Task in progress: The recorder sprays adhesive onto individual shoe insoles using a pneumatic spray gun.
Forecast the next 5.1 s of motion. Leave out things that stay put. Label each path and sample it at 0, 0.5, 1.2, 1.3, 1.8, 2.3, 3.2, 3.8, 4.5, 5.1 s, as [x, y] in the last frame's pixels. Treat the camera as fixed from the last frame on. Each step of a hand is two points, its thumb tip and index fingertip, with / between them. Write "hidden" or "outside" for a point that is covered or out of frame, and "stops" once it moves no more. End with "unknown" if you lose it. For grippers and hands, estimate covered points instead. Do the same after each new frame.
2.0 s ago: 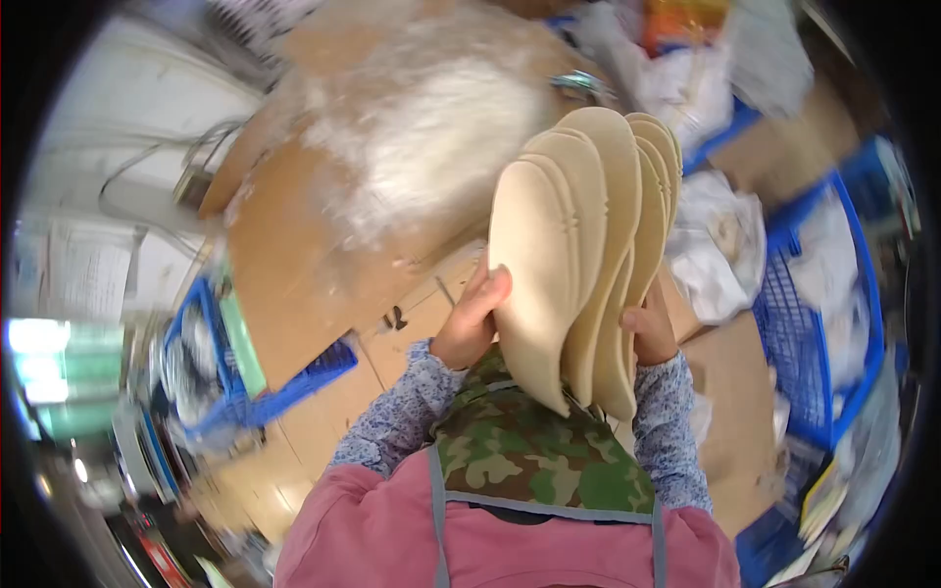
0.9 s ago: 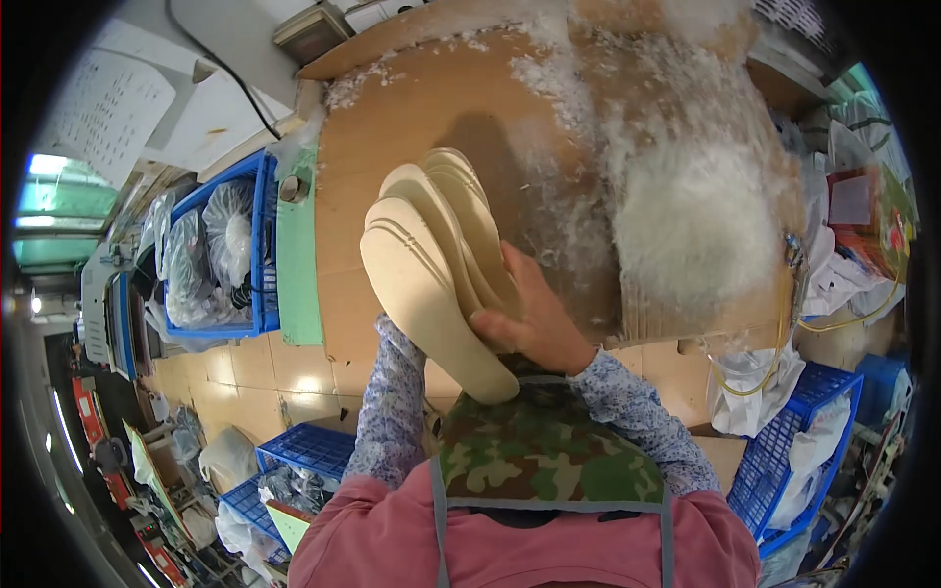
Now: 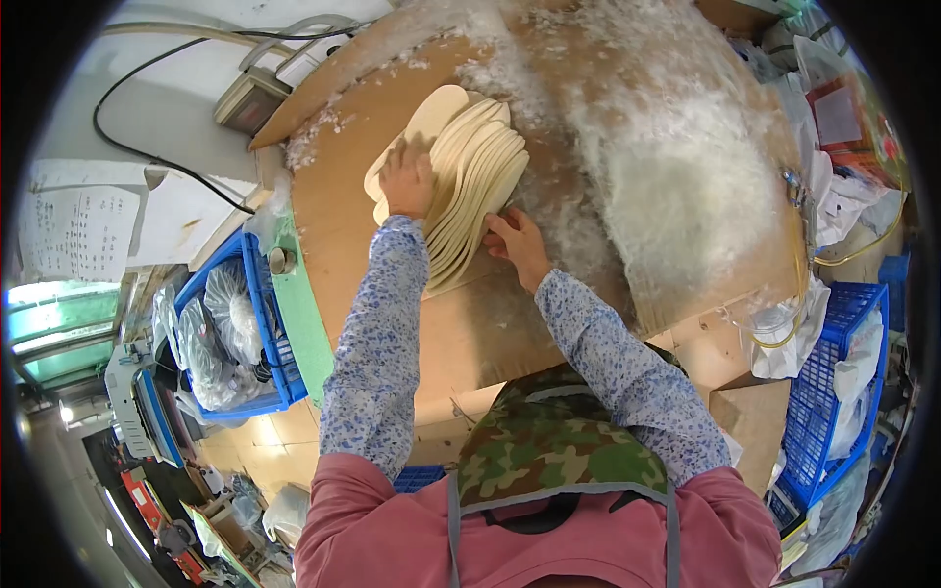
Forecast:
stack of beige insoles: [456, 179] [464, 174] [443, 168] [413, 186] [444, 169] stops
metal spray gun: [794, 188] [794, 188] [794, 188] [794, 188] [794, 191] [835, 210] [771, 298] [738, 302] [743, 299] [761, 281]
beige insole: hidden hidden hidden hidden [417, 214] [432, 232] [705, 212] stops
left hand: [422, 157]/[404, 138] [450, 152]/[442, 142] [423, 277]/[404, 264] [402, 283]/[371, 272] [390, 275]/[370, 276] [378, 300]/[365, 296] [641, 248]/[637, 233] stops
right hand: [493, 214]/[501, 214] [471, 227]/[489, 213] [480, 208]/[492, 206] [456, 248]/[463, 243] [801, 224]/[810, 217] [836, 259]/[837, 236] [777, 340]/[778, 312] [752, 337]/[751, 313] [758, 333]/[758, 309] [773, 316]/[774, 294]

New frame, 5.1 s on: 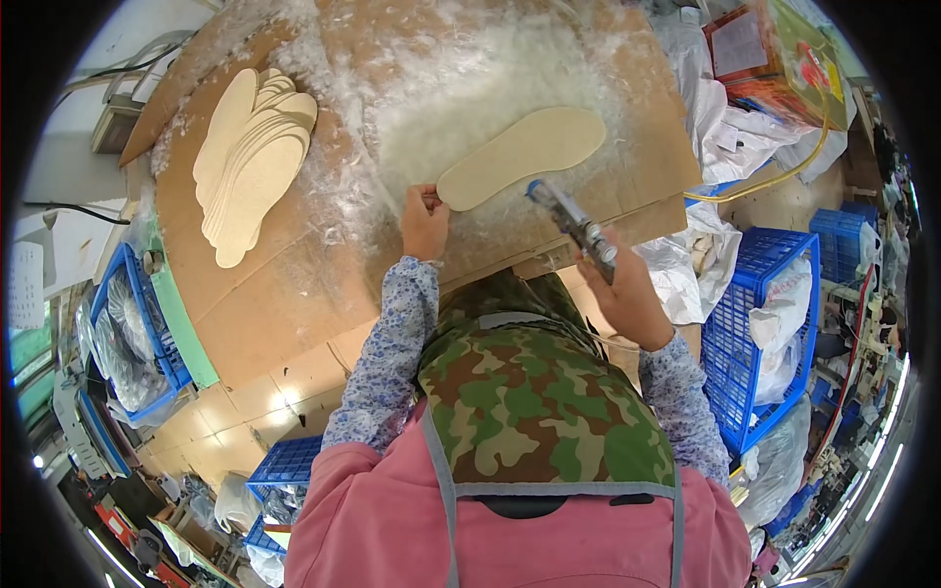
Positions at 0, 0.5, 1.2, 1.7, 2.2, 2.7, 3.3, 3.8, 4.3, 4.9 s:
metal spray gun: [573, 222] [579, 214] [578, 218] [664, 176] [619, 222] [538, 271] [656, 202] [654, 228] [466, 249] [499, 258]
beige insole: [520, 154] [521, 153] [522, 153] [523, 153] [523, 155] [519, 156] [527, 155] [409, 177] [224, 335] [227, 319]
left hand: [445, 203]/[434, 190] [445, 202]/[435, 188] [444, 202]/[437, 189] [442, 203]/[434, 190] [444, 202]/[435, 190] [444, 202]/[435, 190] [442, 198]/[437, 188] [380, 203]/[372, 172] [258, 379]/[247, 378] [254, 215]/[222, 197]
right hand: [589, 264]/[590, 237] [592, 254]/[593, 230] [584, 257]/[592, 225] [649, 215]/[658, 202] [612, 257]/[619, 238] [559, 290]/[561, 266] [637, 236]/[646, 217] [658, 268]/[656, 243] [559, 248]/[550, 219] [572, 281]/[568, 256]

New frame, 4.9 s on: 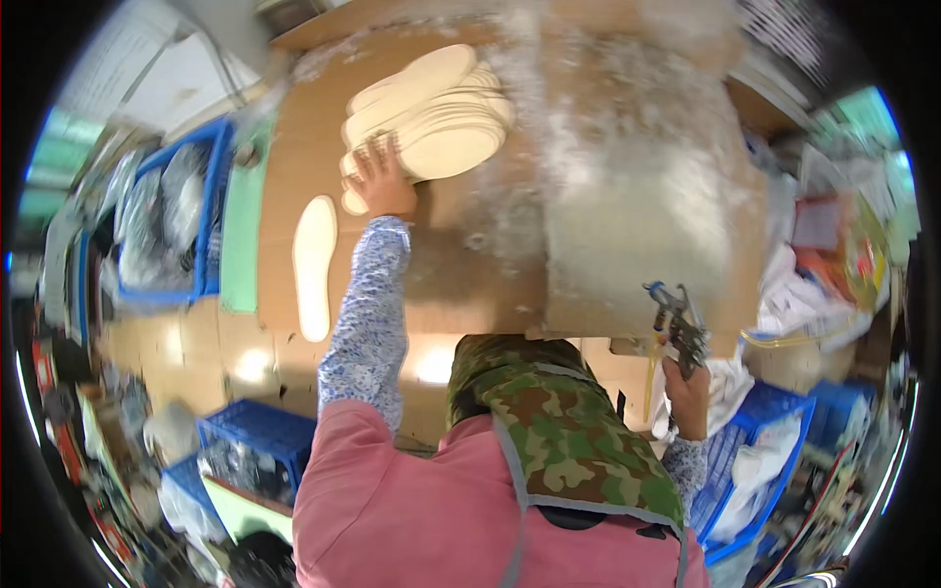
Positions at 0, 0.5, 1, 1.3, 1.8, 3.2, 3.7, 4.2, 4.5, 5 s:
metal spray gun: [678, 322] [691, 350] [700, 349] [712, 349] [689, 343] [709, 304] [731, 314] [693, 332] [666, 336] [714, 329]
beige insole: [438, 154] [441, 116] [443, 125] [612, 206] [652, 255] stops
left hand: [395, 179]/[380, 142] [394, 138]/[385, 116] [380, 135]/[379, 127] [583, 205]/[591, 192] [590, 250]/[588, 226] [572, 265]/[576, 245] [574, 263]/[576, 246] stops
right hand: [667, 363]/[670, 343] [674, 381]/[682, 376] [685, 381]/[691, 373] [696, 378]/[703, 360] [681, 381]/[686, 365] [701, 337]/[709, 322] [719, 342]/[726, 334] [686, 361]/[695, 347] [666, 367]/[671, 353] [701, 360]/[709, 346]

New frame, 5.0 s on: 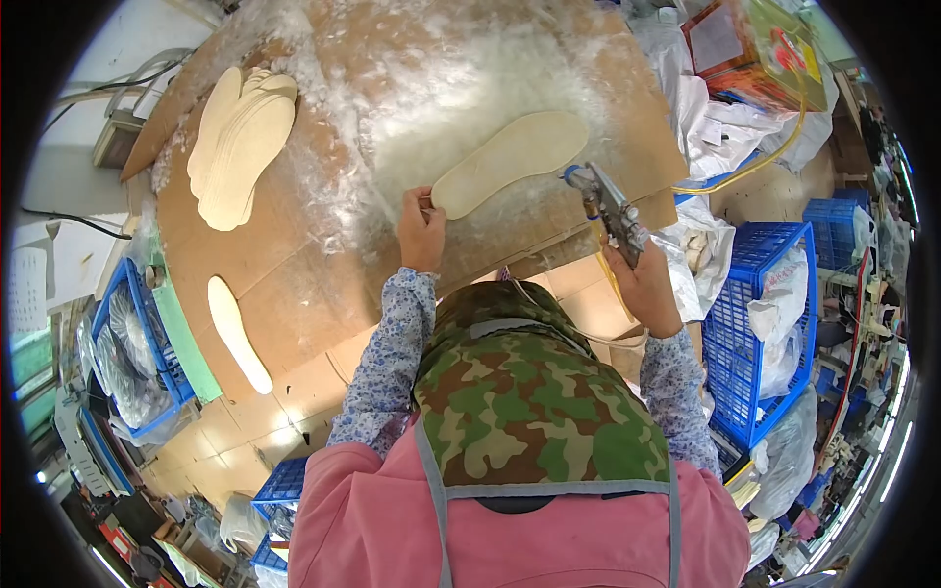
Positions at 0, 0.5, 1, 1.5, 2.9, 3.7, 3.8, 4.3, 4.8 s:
metal spray gun: [609, 207] [665, 223] [572, 194] [570, 213] [511, 252] [578, 202] [590, 200] [612, 215] [551, 246]
beige insole: [510, 160] [471, 175] [240, 345] [242, 331] stops
beige insole: hidden hidden hidden [255, 160] [492, 167] stops
left hand: [437, 208]/[429, 192] [418, 205]/[414, 176] [265, 403]/[251, 398] [241, 253]/[224, 237] [411, 232]/[398, 201] [415, 215]/[406, 193] stops
right hand: [609, 250]/[613, 229] [658, 265]/[654, 262] [587, 246]/[576, 218] [577, 265]/[576, 239] [535, 289]/[528, 255] [584, 243]/[588, 218] [592, 239]/[598, 215] [609, 252]/[617, 235] [560, 286]/[564, 261]

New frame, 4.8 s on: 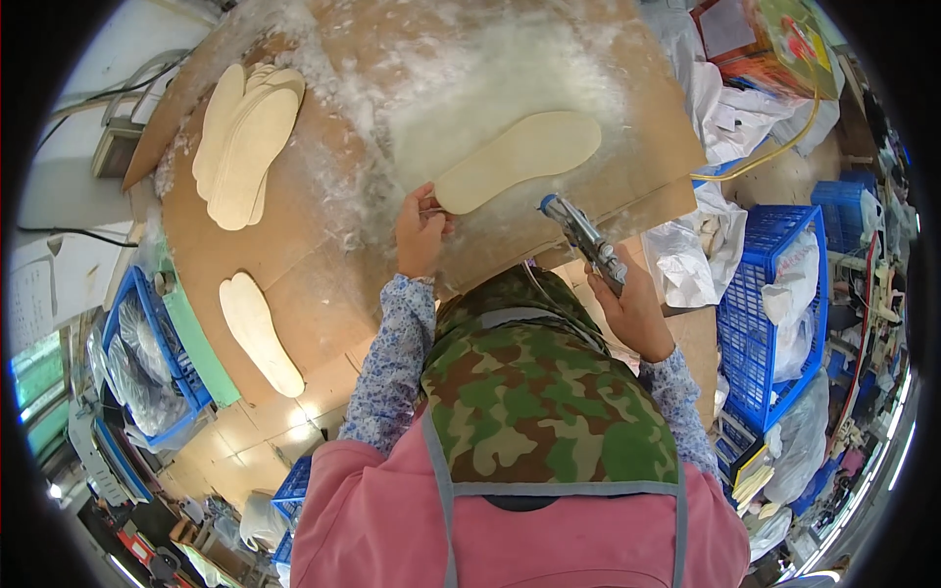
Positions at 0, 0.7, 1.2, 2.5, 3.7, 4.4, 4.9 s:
metal spray gun: [585, 238] [592, 224] [670, 191] [606, 222] [545, 244] [587, 200] [633, 174]
beige insole: [516, 159] [517, 158] [486, 157] hidden [277, 326] stops
beige insole: hidden hidden hidden [281, 138] [512, 153] stops
left hand: [439, 215]/[430, 186] [439, 213]/[430, 187] [425, 201]/[410, 170] [251, 207]/[227, 210] [442, 220]/[432, 190] [449, 204]/[434, 190] [447, 207]/[433, 191]
right hand: [595, 279]/[598, 253] [604, 265]/[607, 239] [664, 232]/[665, 229] [605, 268]/[603, 251] [570, 281]/[564, 250] [601, 238]/[602, 216] [634, 212]/[640, 193]

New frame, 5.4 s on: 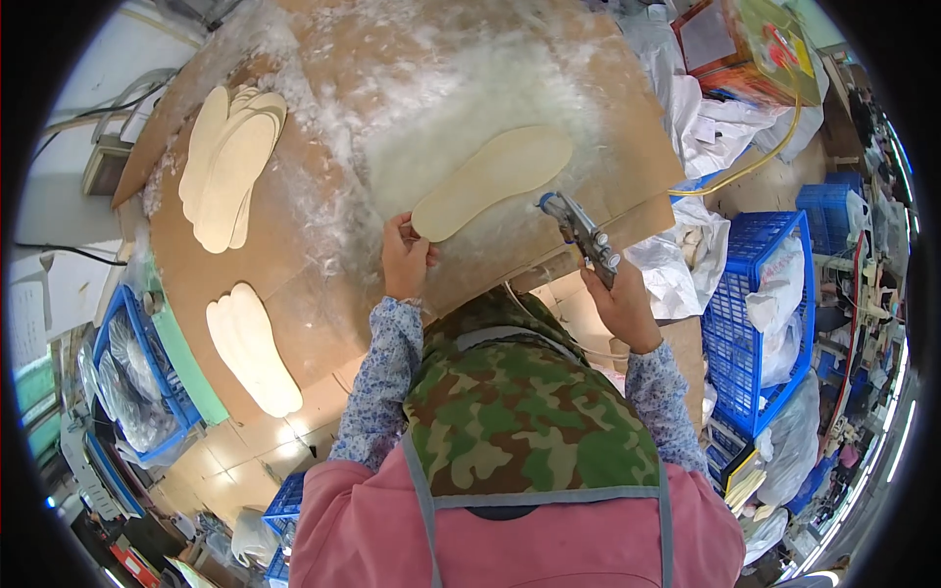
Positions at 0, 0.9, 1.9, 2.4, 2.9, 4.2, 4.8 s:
metal spray gun: [579, 232] [607, 194] [538, 264] [595, 206] [513, 203] [597, 248] [519, 255]
beige insole: [491, 178] [492, 176] [497, 171] [378, 203] [276, 342] stops
beige insole: hidden hidden hidden [231, 182] [231, 182] [494, 170] [494, 172]
left hand: [423, 235]/[410, 216] [425, 236]/[413, 217] [432, 227]/[421, 208] [339, 280]/[312, 253] [318, 414]/[300, 418] [425, 211]/[419, 193] [429, 229]/[412, 206]
right hand: [587, 271]/[593, 251] [605, 235]/[611, 217] [561, 303]/[555, 279] [604, 255]/[591, 231] [536, 247]/[524, 224] [599, 292]/[595, 270] [541, 289]/[533, 264]

